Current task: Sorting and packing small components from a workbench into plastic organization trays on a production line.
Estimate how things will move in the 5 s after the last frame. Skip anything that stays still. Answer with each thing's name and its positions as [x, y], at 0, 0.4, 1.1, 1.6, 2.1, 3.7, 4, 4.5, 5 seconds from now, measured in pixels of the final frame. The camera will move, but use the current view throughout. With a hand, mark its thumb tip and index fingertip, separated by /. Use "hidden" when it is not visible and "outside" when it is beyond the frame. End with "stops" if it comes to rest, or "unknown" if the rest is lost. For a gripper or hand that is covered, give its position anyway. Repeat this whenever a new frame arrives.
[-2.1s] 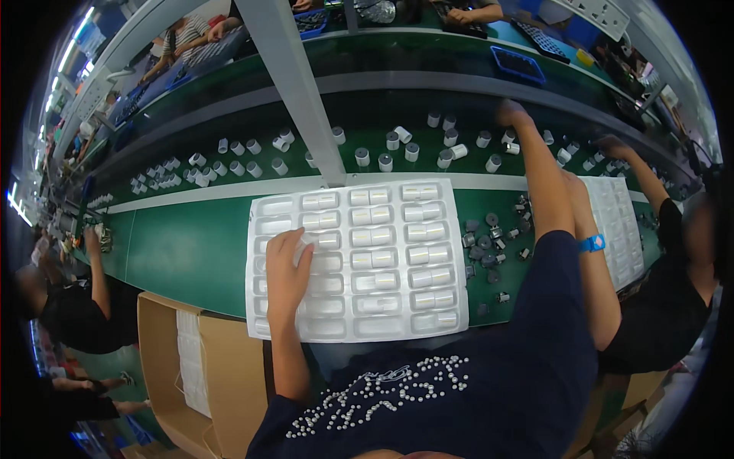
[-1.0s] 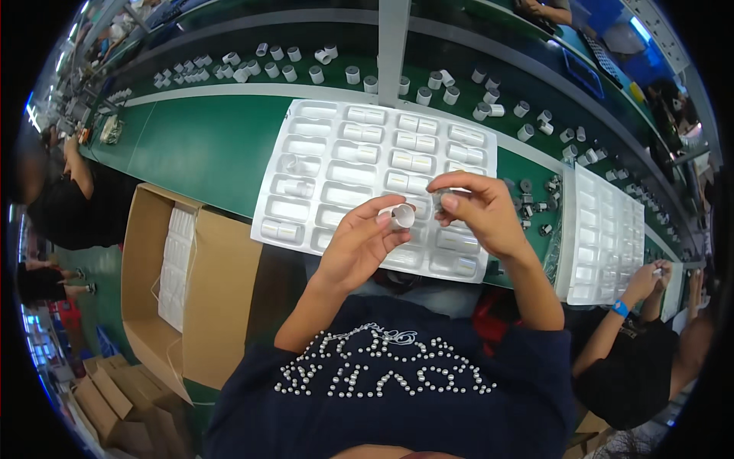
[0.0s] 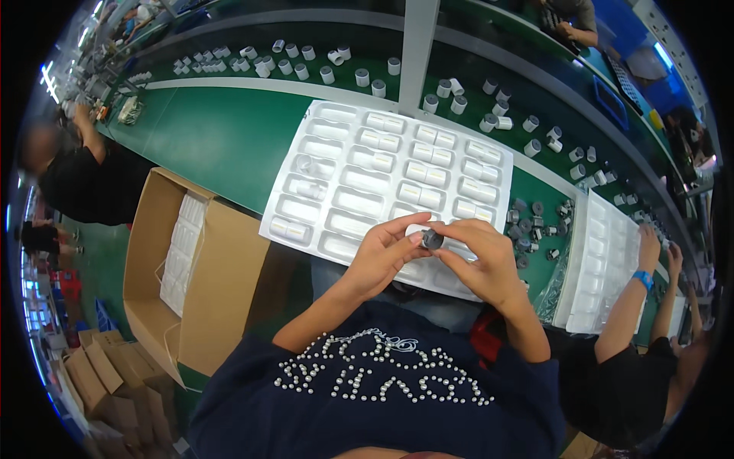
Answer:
white cylindrical shell: [417, 235] [400, 223] [400, 224] [547, 150] hidden hidden hidden hidden hidden
gray plug insert: [432, 239] [402, 227] [406, 233] [553, 148] hidden hidden hidden hidden hidden
white cylindrical shell: [297, 232] [297, 232] [297, 232] [299, 230] [289, 226] [409, 255] [410, 261] [448, 225] [571, 146]
gray plug insert: hidden hidden hidden hidden [521, 204] [428, 257] [429, 261] [457, 223] [576, 143]
white cylindrical shell: [416, 171] [416, 171] [416, 171] [416, 171] [416, 171] [416, 171] [416, 171] [416, 171] [410, 186]
left hand: [417, 234]/[430, 215] [414, 234]/[416, 206] [415, 233]/[419, 207] [315, 241]/[312, 213] [294, 234]/[294, 217] [411, 260]/[421, 234] [411, 268]/[423, 245] [436, 236]/[438, 209] [419, 204]/[424, 186]
right hand: [445, 252]/[443, 228] [421, 242]/[420, 217] [419, 246]/[421, 218] [546, 149]/[557, 143] [521, 214]/[529, 198] [430, 274]/[439, 247] [431, 278]/[437, 251] [467, 227]/[475, 205] [568, 148]/[578, 138]

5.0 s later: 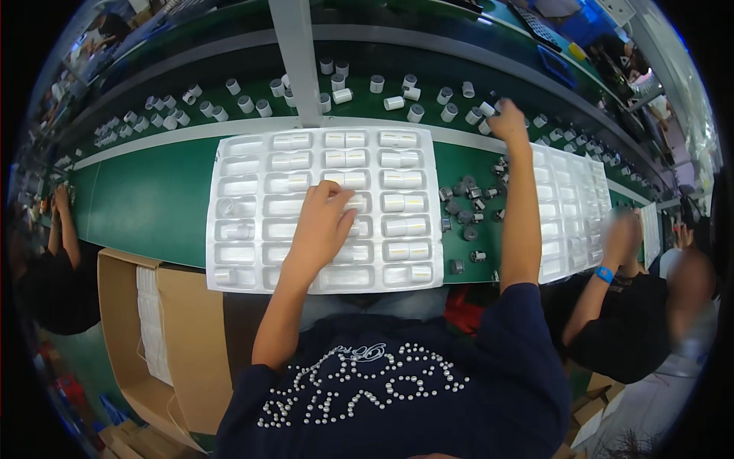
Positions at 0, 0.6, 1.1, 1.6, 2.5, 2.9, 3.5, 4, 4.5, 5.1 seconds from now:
white cylindrical shell: [338, 200] [330, 207] [328, 233] [327, 253] [353, 247] [356, 236] [366, 138] [434, 84] hidden hidden
gray plug insert: hidden hidden [410, 149] [351, 222] [373, 241] [375, 230] [371, 132] [436, 79] hidden hidden
white cylindrical shell: [226, 277] [226, 277] [226, 277] [226, 277] [226, 277] [226, 277] [226, 277] [226, 277] [216, 270] [336, 280]
gray plug insert: hidden hidden hidden hidden hidden hidden hidden hidden [463, 185] [465, 200]
left hand: [353, 213]/[354, 194] [338, 220]/[332, 190] [312, 231]/[327, 211] [320, 256]/[326, 230] [363, 260]/[363, 236] [373, 246]/[368, 213] [274, 269]/[253, 240] [235, 277]/[223, 261] [217, 266]/[216, 259] [325, 278]/[338, 258]
right hand: [493, 113]/[501, 101] [485, 80]/[485, 81] [420, 133]/[397, 138] [359, 217]/[344, 191] [370, 261]/[378, 238] [375, 243]/[369, 222] [371, 144]/[376, 122] [439, 79]/[448, 65] [465, 195]/[460, 178] [475, 194]/[460, 184]

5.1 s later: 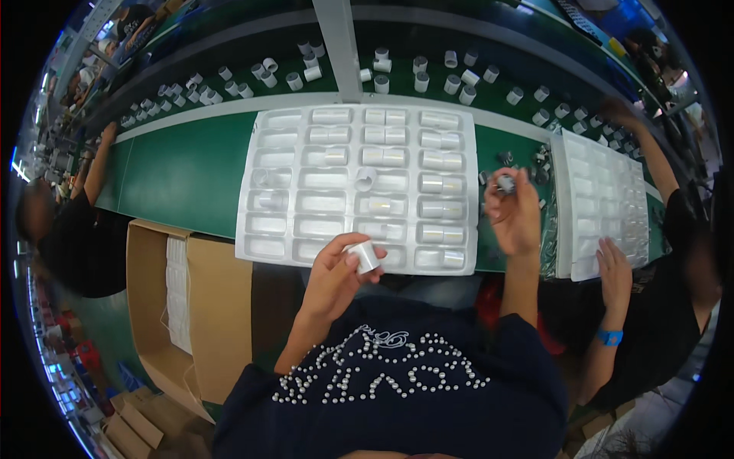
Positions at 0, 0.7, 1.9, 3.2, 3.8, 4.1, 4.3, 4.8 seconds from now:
white cylindrical shell: [364, 257] [373, 255] [445, 233] hidden hidden hidden hidden hidden
gray plug insert: [505, 184] [408, 230] [459, 234] hidden hidden hidden hidden hidden
white cylindrical shell: [366, 179] [366, 179] [366, 179] [362, 182] [393, 206] [381, 209] [386, 220] [390, 215]
gray plug insert: hidden hidden hidden hidden [472, 157] [434, 197] [432, 209] [438, 225]
left hand: [353, 255]/[368, 235] [369, 261]/[383, 237] [437, 220]/[451, 231] [369, 188]/[375, 176] [382, 204]/[395, 189] [376, 215]/[383, 190] [385, 229]/[394, 198] [382, 219]/[394, 189]
right hand: [515, 177]/[500, 166] [412, 233]/[408, 213] [450, 246]/[461, 221] [505, 139]/[507, 120] [482, 162]/[475, 139] [445, 199]/[430, 178] [440, 223]/[433, 190] [437, 248]/[447, 207]

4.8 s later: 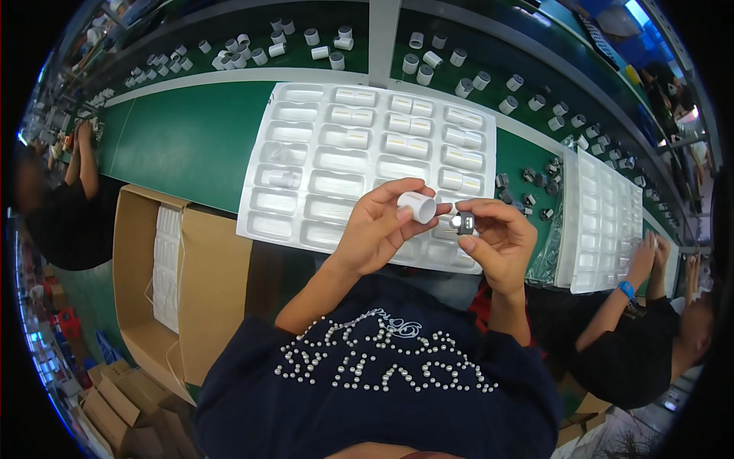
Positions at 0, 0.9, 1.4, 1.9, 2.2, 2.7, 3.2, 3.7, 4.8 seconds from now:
white cylindrical shell: [417, 208] [415, 229] [417, 217] [512, 105] hidden hidden hidden hidden hidden
gray plug insert: [463, 223] [434, 237] [419, 229] [518, 100] hidden hidden hidden hidden hidden
white cylindrical shell: hidden hidden hidden [404, 195] [386, 190] [391, 193] [396, 198] [397, 228] [414, 228]
gray plug insert: hidden hidden hidden hidden hidden hidden [489, 92] [448, 205] [436, 233]
left hand: [410, 211]/[420, 182] [417, 232]/[425, 222] [432, 236]/[435, 208] [405, 226]/[411, 203] [394, 228]/[399, 199] [387, 223]/[394, 209] [392, 228]/[400, 211] [383, 233]/[395, 217] [414, 229]/[426, 215]
right hand: [460, 244]/[474, 207] [442, 253]/[446, 221] [429, 246]/[429, 218] [510, 106]/[516, 93] [522, 77]/[522, 64] [516, 66]/[523, 55] [505, 86]/[486, 77] [466, 200]/[444, 181] [437, 249]/[457, 216]

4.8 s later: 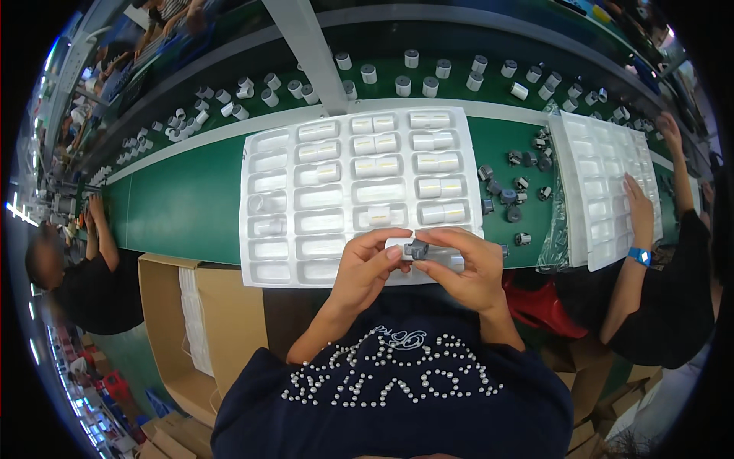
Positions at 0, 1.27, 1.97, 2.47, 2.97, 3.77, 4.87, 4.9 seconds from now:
white cylindrical shell: [398, 248] [476, 94] hidden hidden hidden hidden hidden hidden
gray plug insert: [417, 249] [479, 87] hidden hidden hidden hidden hidden hidden
white cylindrical shell: [380, 216] [380, 218] [380, 220] [374, 221] [381, 241] [406, 243] [481, 90] [484, 91]
gray plug insert: hidden hidden hidden [506, 20] [427, 207] [425, 243] [487, 84] [489, 85]
left hand: [396, 250]/[408, 231] [402, 240]/[403, 218] [393, 228]/[389, 210] [380, 230]/[384, 204] [376, 240]/[382, 220] [408, 248]/[415, 225] [443, 264]/[454, 238] [440, 263]/[452, 238]
right hand: [424, 264]/[434, 227] [478, 93]/[481, 75] [519, 59]/[517, 53] [516, 15]/[499, 3] [442, 199]/[420, 182] [428, 257]/[435, 235] [482, 90]/[487, 74] [485, 92]/[490, 73]

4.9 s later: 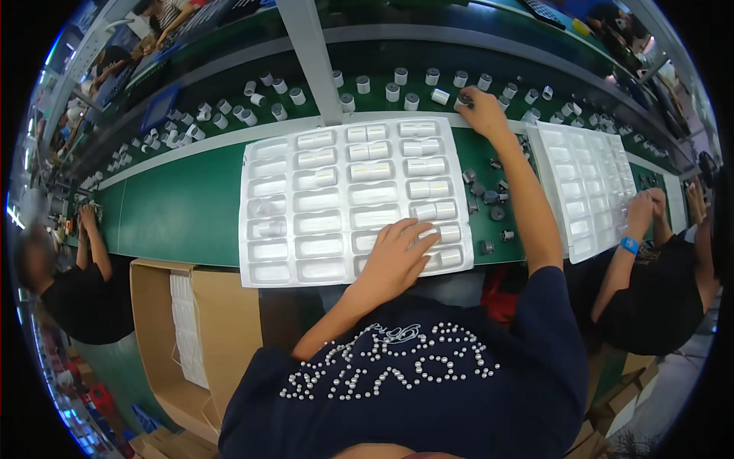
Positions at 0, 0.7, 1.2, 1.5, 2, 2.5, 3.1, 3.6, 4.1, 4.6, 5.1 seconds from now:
white cylindrical shell: [427, 235] [395, 240] [403, 213] [406, 219] [400, 223] [403, 227] [460, 139] [484, 98] hidden hidden hidden
gray plug insert: hidden [481, 160] [427, 199] [429, 203] [415, 221] [413, 227] [462, 135] [483, 92] hidden hidden hidden
white cylindrical shell: hidden hidden hidden hidden hidden hidden hidden [424, 188] [434, 205] [419, 217] [415, 221]
gray plug insert: hidden hidden hidden hidden hidden hidden hidden hidden [484, 180] [466, 216] [459, 221]
left hand: [427, 259]/[437, 235] [396, 244]/[401, 224] [396, 223]/[403, 207] [401, 223]/[408, 208] [402, 226]/[405, 207] [421, 229]/[414, 197] [457, 224]/[450, 209] [430, 216]/[434, 193] [434, 221]/[435, 202] [428, 218]/[428, 201] [416, 224]/[425, 207]
right hand: [462, 105]/[466, 88] [475, 172]/[471, 157] [442, 187]/[424, 178] [432, 199]/[425, 187] [406, 228]/[408, 214] [409, 239]/[402, 214] [477, 96]/[482, 90] [477, 101]/[479, 79] [481, 186]/[473, 167] [473, 196]/[457, 200] [471, 197]/[455, 210]

